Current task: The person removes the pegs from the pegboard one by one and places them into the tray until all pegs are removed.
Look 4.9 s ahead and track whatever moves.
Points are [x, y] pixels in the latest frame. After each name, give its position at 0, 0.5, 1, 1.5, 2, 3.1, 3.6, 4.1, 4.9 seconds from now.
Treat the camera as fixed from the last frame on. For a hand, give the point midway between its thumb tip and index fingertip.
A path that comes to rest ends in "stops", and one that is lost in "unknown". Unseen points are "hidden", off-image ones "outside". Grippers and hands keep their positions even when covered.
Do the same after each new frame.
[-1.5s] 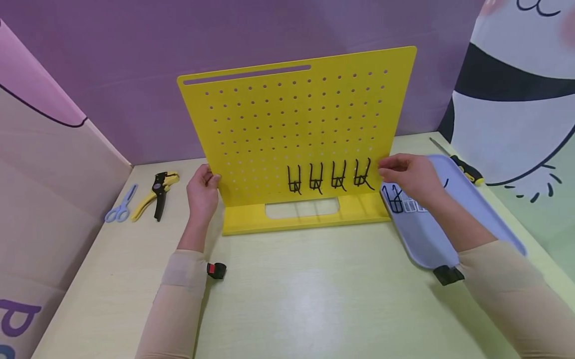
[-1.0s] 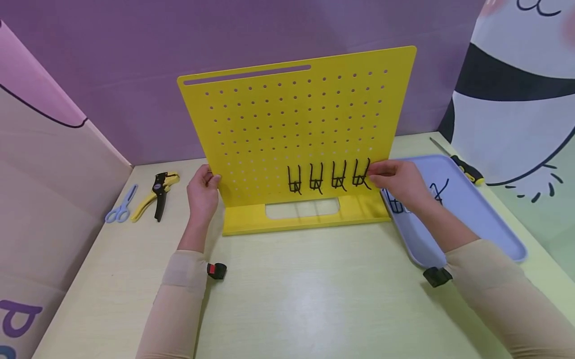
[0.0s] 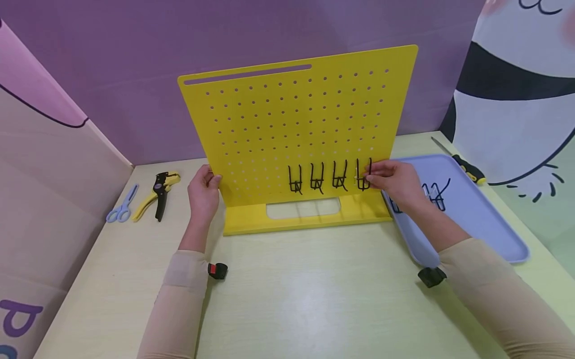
black wire peg hook: [364, 177] [366, 178] [367, 179] [388, 170] [428, 166] [462, 181] [456, 194] [449, 197] [451, 196]
right hand: [373, 175] [377, 175] [378, 175] [400, 166] [436, 163] [471, 178] [463, 188] [457, 192] [469, 147]

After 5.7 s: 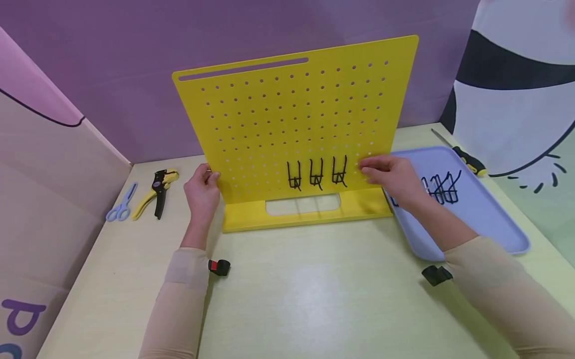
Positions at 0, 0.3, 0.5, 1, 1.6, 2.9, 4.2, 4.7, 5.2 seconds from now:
black wire peg hook: [339, 173] [339, 173] [339, 173] [337, 174] [339, 175] [355, 174] [398, 203] [407, 214] [409, 221]
right hand: [369, 166] [363, 169] [359, 172] [354, 174] [352, 174] [370, 171] [412, 198] [419, 211] [419, 216]

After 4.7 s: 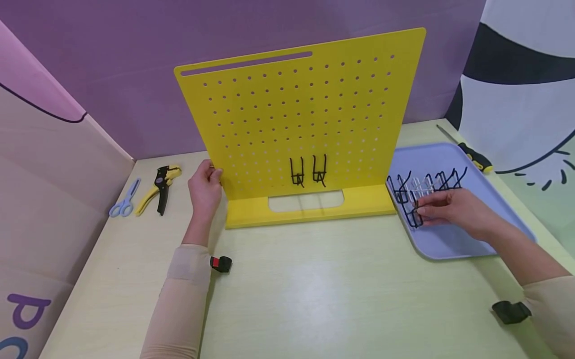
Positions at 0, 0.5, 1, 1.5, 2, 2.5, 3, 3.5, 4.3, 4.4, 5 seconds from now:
right hand: [424, 208] [424, 213] [421, 216] [432, 194] [414, 162] [369, 168] [342, 174] [336, 176] [327, 177] [328, 177] [336, 173]

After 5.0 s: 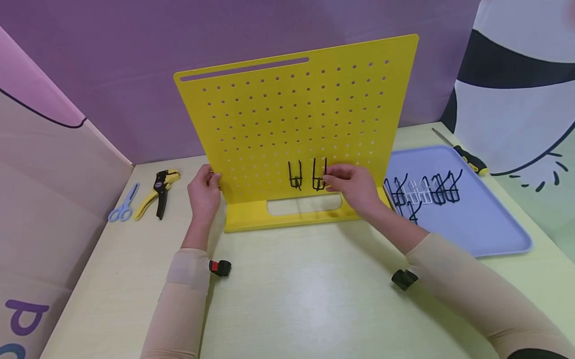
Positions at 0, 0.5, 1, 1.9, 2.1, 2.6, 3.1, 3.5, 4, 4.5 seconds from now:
black wire peg hook: [319, 177] [355, 173] [406, 170] [440, 211] [435, 221] [429, 221] stops
right hand: [333, 176] [368, 169] [418, 169] [447, 208] [443, 215] [438, 215] [440, 208] [443, 184] [397, 169] [352, 170]

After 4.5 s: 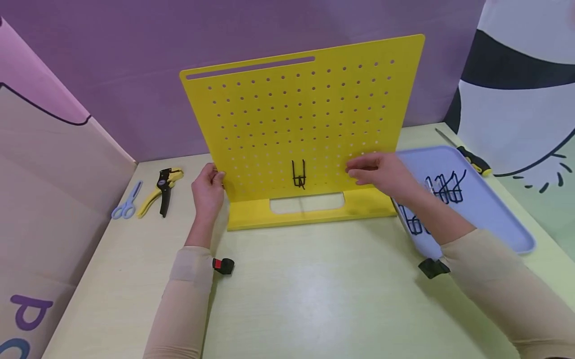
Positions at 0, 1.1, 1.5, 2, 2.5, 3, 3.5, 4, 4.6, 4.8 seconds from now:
black wire peg hook: [299, 177] [299, 178] [297, 178] [298, 180] [297, 181] [319, 176] [359, 166] [408, 165] [459, 187] [460, 198]
right hand: [356, 170] [316, 180] [312, 180] [312, 179] [312, 181] [334, 174] [373, 165] [418, 165] [466, 186] [467, 196]

